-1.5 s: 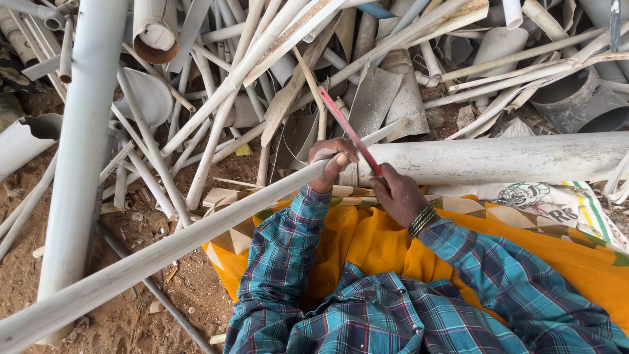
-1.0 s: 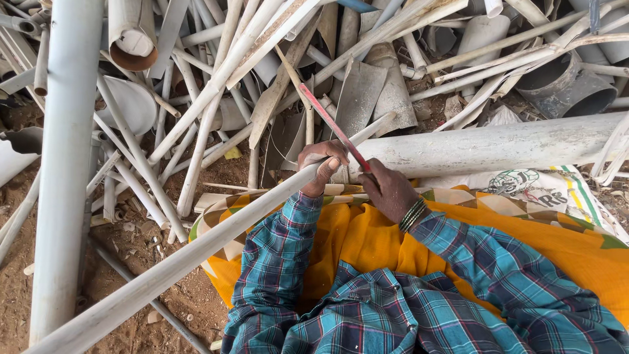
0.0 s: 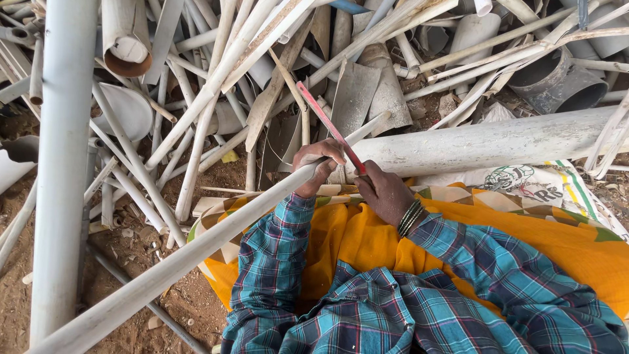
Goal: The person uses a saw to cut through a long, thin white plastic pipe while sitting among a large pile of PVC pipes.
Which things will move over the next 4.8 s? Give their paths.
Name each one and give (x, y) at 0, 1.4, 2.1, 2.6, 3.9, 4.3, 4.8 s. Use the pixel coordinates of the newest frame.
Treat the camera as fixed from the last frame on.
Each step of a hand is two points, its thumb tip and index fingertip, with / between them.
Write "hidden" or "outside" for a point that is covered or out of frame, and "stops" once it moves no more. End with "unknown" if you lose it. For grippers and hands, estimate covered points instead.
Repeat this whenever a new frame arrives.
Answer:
long thin white plastic pipe: (211, 240) (192, 195) (195, 209) (195, 199) (218, 235) (206, 231) (197, 190)
red hacksaw blade: (331, 128) (377, 116) (351, 119) (364, 116) (335, 122) (347, 116) (359, 116)
left hand: (340, 162)/(340, 162) (306, 136)/(309, 135) (318, 143)/(319, 142) (313, 141)/(314, 141) (337, 161)/(337, 161) (335, 157)/(335, 156) (300, 132)/(302, 132)
right hand: (361, 180)/(367, 176) (380, 151)/(387, 152) (367, 165)/(371, 165) (373, 158)/(375, 162) (364, 174)/(372, 169) (369, 163)/(373, 160) (371, 159)/(372, 162)

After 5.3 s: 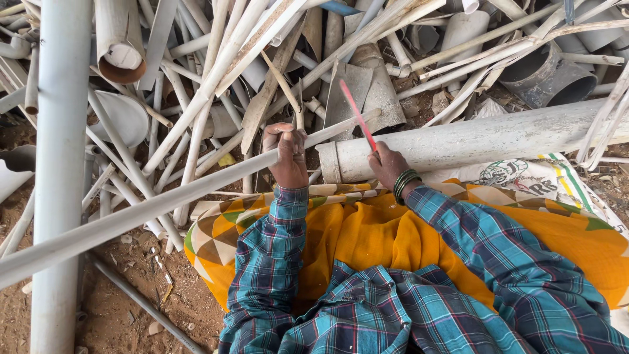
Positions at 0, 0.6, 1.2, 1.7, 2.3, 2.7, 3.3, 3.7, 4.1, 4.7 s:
long thin white plastic pipe: (189, 193) (186, 199) (185, 199) (185, 198) (188, 198) (183, 183) (184, 182) (188, 193) (189, 210) (186, 212)
red hacksaw blade: (358, 115) (350, 116) (330, 121) (347, 118) (330, 122) (369, 115) (367, 117) (360, 117) (323, 136) (327, 123)
left hand: (287, 132)/(289, 128) (290, 133)/(292, 130) (287, 132)/(289, 129) (287, 130)/(290, 129) (286, 132)/(287, 130) (276, 128)/(276, 126) (273, 127)/(273, 125) (281, 133)/(282, 129) (296, 135)/(298, 133) (292, 131)/(293, 127)
right hand: (366, 155)/(373, 151) (366, 158)/(371, 160) (354, 167)/(359, 166) (363, 161)/(366, 160) (354, 168)/(359, 165) (371, 149)/(378, 146) (374, 155)/(379, 155) (370, 159)/(376, 153) (350, 176)/(354, 169) (354, 168)/(358, 165)

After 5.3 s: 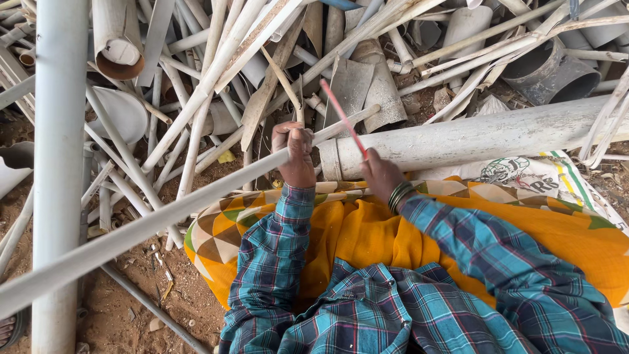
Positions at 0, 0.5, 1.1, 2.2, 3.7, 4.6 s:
long thin white plastic pipe: (189, 205) (190, 209) (188, 221) (189, 226) (189, 186) (191, 185)
red hacksaw blade: (344, 119) (327, 128) (343, 115) (331, 123) (338, 127) (370, 117)
left hand: (295, 129)/(298, 126) (302, 132)/(305, 130) (320, 136)/(323, 135) (316, 136)/(318, 135) (291, 125)/(294, 123) (287, 125)/(288, 123)
right hand: (362, 161)/(368, 159) (354, 176)/(360, 172) (364, 162)/(367, 159) (353, 172)/(358, 167) (357, 175)/(360, 174) (372, 153)/(380, 151)

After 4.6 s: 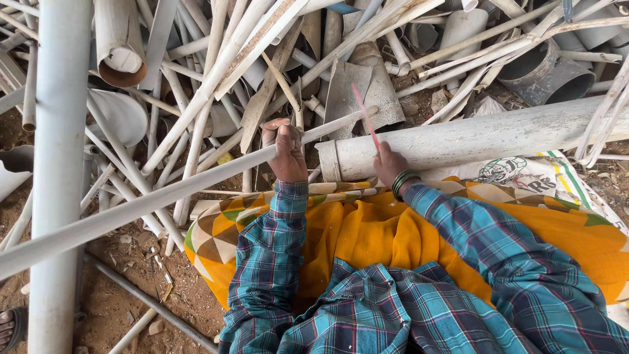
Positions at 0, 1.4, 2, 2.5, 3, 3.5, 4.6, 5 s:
long thin white plastic pipe: (189, 188) (186, 193) (188, 188) (185, 179) (185, 186) (186, 178) (179, 178) (176, 174)
red hacksaw blade: (367, 118) (319, 122) (324, 125) (314, 131) (309, 133) (320, 130) (312, 126) (345, 123)
left hand: (284, 127)/(285, 124) (287, 128)/(289, 125) (283, 127)/(283, 125) (276, 125)/(273, 118) (284, 127)/(285, 123) (282, 125)/(282, 121) (295, 124)/(294, 120) (285, 119)/(283, 116)
right hand: (370, 153)/(377, 151) (349, 179)/(347, 144) (348, 179)/(348, 145) (345, 181)/(341, 149) (342, 189)/(337, 155) (348, 183)/(347, 143) (344, 177)/(341, 142) (361, 166)/(362, 134)

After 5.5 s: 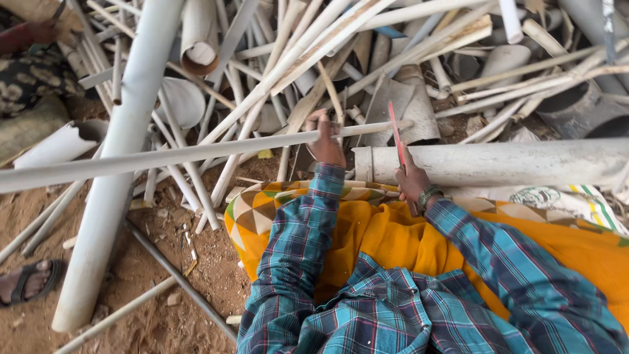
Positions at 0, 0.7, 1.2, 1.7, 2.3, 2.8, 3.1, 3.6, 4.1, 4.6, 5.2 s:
long thin white plastic pipe: (206, 151) (185, 131) (184, 128) (199, 137) (208, 117) (215, 127) (219, 127) (224, 141) (224, 130) (226, 132) (229, 131)
red hacksaw blade: (397, 135) (363, 117) (368, 116) (379, 111) (363, 114) (361, 119) (394, 119) (395, 110) (409, 109) stops
left hand: (324, 115)/(323, 112) (340, 100)/(340, 97) (333, 101)/(334, 97) (344, 107)/(346, 105) (330, 105)/(318, 87) (323, 100)/(327, 98) (319, 100)/(320, 99) (320, 100)/(329, 100) (326, 99)/(332, 100) stops
right hand: (397, 171)/(403, 140) (386, 172)/(387, 138) (385, 164)/(386, 130) (392, 159)/(399, 128) (381, 163)/(383, 131) (383, 169)/(384, 137) (401, 158)/(406, 129) (397, 148)/(407, 118) (408, 146)/(419, 119) (409, 145)/(419, 119) (415, 146)/(422, 117)

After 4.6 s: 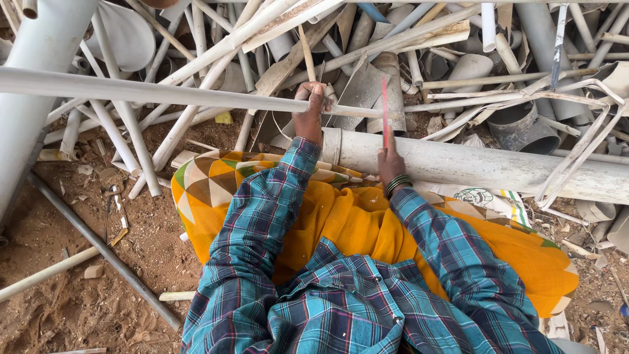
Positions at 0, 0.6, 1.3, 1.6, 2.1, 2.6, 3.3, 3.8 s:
long thin white plastic pipe: (195, 96) (198, 96) (204, 99) stops
red hacksaw blade: (385, 114) (389, 115) (360, 112) (380, 109) (360, 111) (346, 109) (376, 108) (369, 110)
right hand: (381, 148)/(394, 124) (386, 150)/(397, 123) (365, 161)/(375, 133) (377, 154)/(388, 126) (365, 158)/(374, 131) (353, 159)/(363, 129) (372, 154)/(384, 127) (371, 154)/(382, 127)

